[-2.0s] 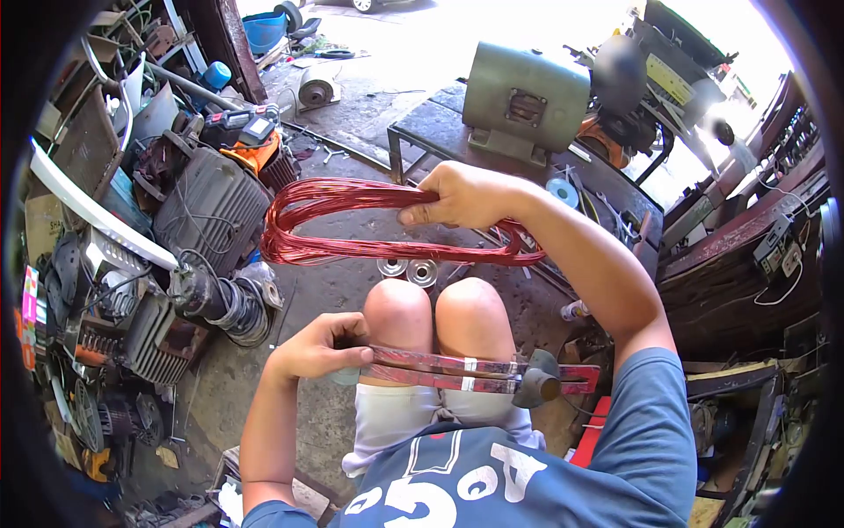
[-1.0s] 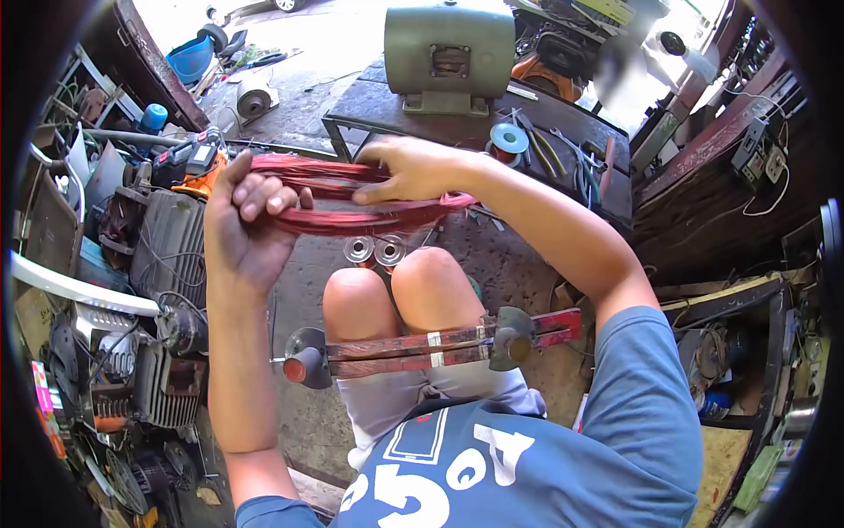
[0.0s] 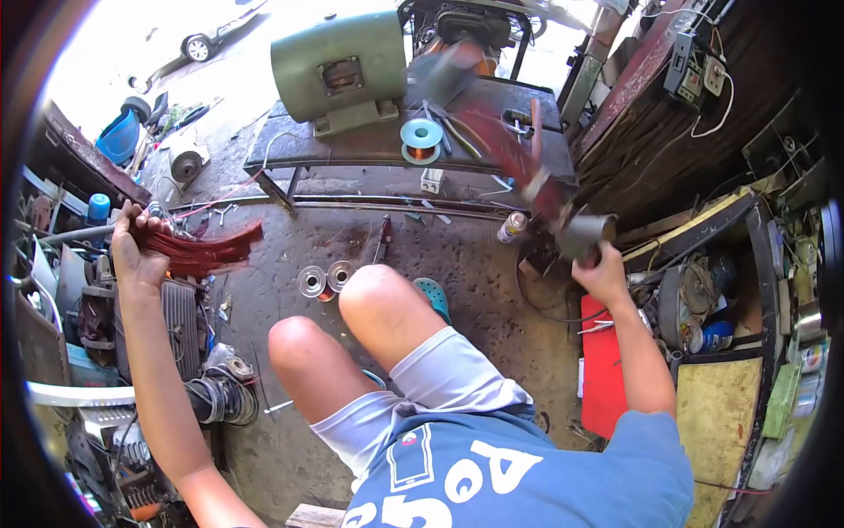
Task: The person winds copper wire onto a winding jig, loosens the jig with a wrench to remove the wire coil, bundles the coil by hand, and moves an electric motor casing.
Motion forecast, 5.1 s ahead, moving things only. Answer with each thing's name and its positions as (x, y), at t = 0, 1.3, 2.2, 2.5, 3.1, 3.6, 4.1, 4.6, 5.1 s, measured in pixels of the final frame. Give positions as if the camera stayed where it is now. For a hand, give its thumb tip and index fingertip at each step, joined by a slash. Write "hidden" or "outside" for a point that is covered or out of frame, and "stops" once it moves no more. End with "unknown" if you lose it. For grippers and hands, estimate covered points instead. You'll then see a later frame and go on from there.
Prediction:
copper wire coil: (195, 249) (273, 249) (275, 255) (269, 257) (258, 244) (270, 236) (294, 250) (290, 250) (290, 243)
red winding jig: (517, 158) (543, 134) stops
left hand: (127, 199)/(134, 211) (204, 206)/(213, 244) (212, 210)/(222, 218) (218, 224)/(226, 216) (252, 242)/(255, 211) (269, 237)/(275, 211) (274, 249)/(294, 230) (266, 226)/(278, 221) (245, 223)/(259, 235)
right hand: (577, 261)/(584, 243) (321, 188)/(314, 166) (330, 279)/(336, 272) (325, 271)/(330, 266) (291, 259)/(295, 254) (296, 238)/(299, 233) (294, 247)/(281, 226) (290, 227)/(282, 220) (291, 189)/(293, 201)

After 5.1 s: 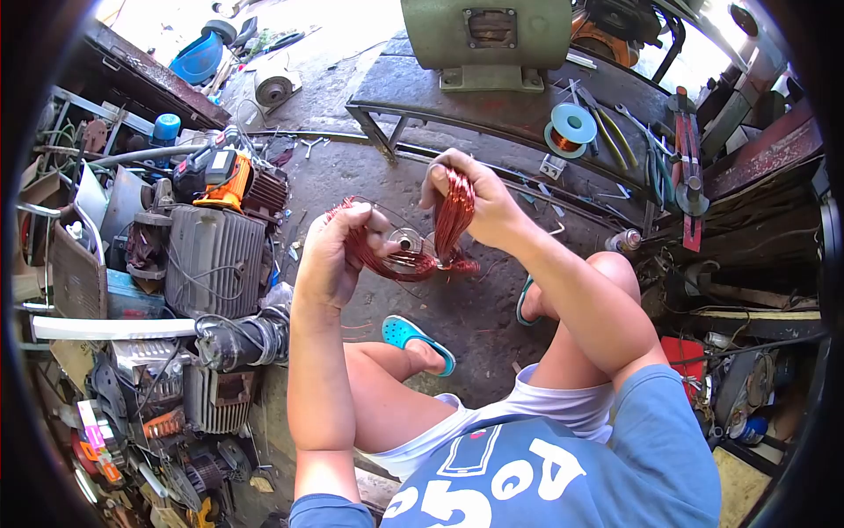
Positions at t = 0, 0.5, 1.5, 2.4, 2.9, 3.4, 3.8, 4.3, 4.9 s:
copper wire coil: (419, 244) (433, 231) (435, 249) (416, 256) (409, 250) (405, 253) (406, 247) (431, 251) (450, 249)
left hand: (359, 205)/(376, 222) (351, 207)/(374, 222) (378, 216)/(405, 222) (344, 220)/(368, 219) (353, 213)/(365, 212) (352, 208)/(371, 208) (364, 209)/(379, 201) (411, 203)/(420, 194) (461, 235)/(461, 234)
right hand: (434, 171)/(429, 184) (464, 138)/(461, 161) (408, 206)/(409, 209) (419, 225)/(416, 222) (422, 244)/(431, 234) (433, 242)/(441, 231) (426, 243)/(432, 234) (438, 250)/(445, 241) (447, 224)/(443, 204)

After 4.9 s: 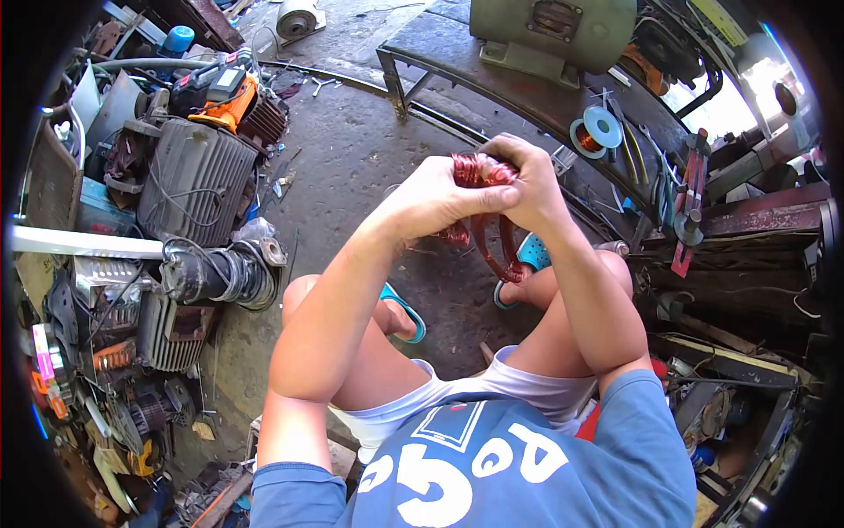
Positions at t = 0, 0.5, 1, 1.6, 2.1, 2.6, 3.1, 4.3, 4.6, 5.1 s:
copper wire coil: (483, 205) (428, 192) (389, 150) (399, 140) (420, 149) (430, 151) (422, 146) (410, 153) (411, 152) (402, 153)
light blue spool of copper wire: (596, 132) (596, 132) (596, 132) (596, 132) (596, 132) (596, 132) (596, 132) (591, 132) (625, 145) (633, 148)
left hand: (508, 191)/(499, 192) (433, 150)/(437, 161) (339, 112)/(368, 127) (323, 118)/(351, 133) (344, 106)/(368, 120) (354, 107)/(381, 120) (353, 102)/(378, 115) (378, 95)/(396, 111) (381, 95)/(401, 110) unknown
right hand: (483, 180)/(482, 160) (486, 170)/(474, 137) (507, 245)/(518, 240) (518, 254)/(520, 256) (516, 267)/(522, 262) (513, 267)/(519, 264) (517, 263)/(520, 264) (587, 130)/(600, 102) (619, 135)/(633, 109) (590, 120)/(589, 112)

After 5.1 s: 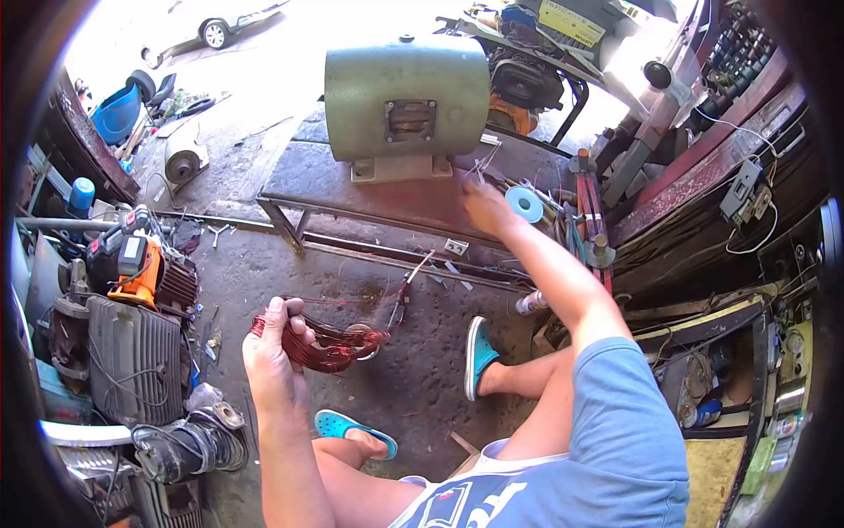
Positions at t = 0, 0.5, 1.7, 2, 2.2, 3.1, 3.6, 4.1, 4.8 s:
copper wire coil: (310, 355) (303, 360) (292, 340) (277, 332) (281, 339) (325, 345) (338, 312) (393, 264) (374, 230)
green electric motor casing: (406, 106) (406, 106) (400, 101) (352, 107) (372, 106) (403, 100) (403, 100) (403, 100) (395, 98)
right hand: (471, 208)/(467, 200) (571, 211)/(566, 191) (466, 83)/(485, 83) (327, 73)/(363, 30) (328, 79)/(349, 38) (360, 381)/(349, 350) (351, 356)/(338, 336) (375, 270)/(371, 274) (363, 211)/(372, 223)

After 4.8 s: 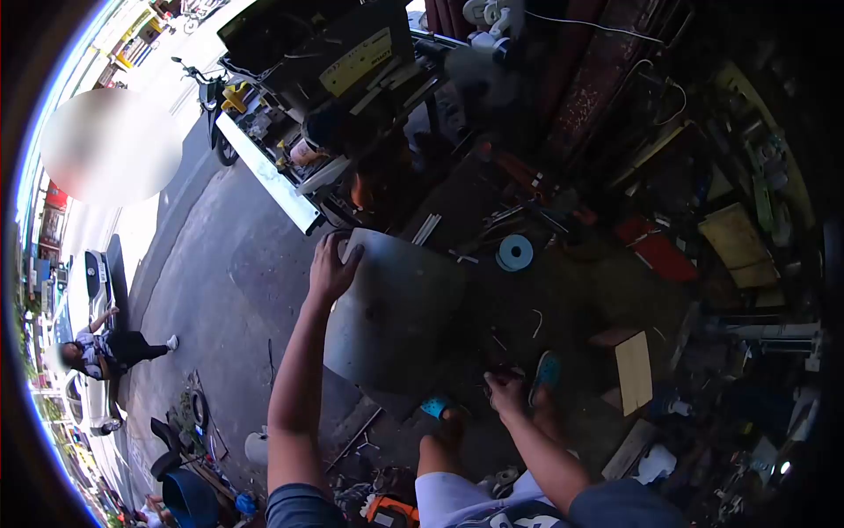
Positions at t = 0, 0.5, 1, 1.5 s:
copper wire coil: (501, 379) (444, 375) (457, 364) (485, 323)
green electric motor casing: (392, 317) (397, 315) (403, 328) (405, 362)
left hand: (359, 252)/(349, 240) (362, 233)/(363, 227) (347, 251)/(345, 250) (310, 331)/(316, 327)
right hand: (485, 380)/(492, 376) (437, 370)/(437, 370) (453, 366)/(453, 363) (496, 339)/(487, 350)

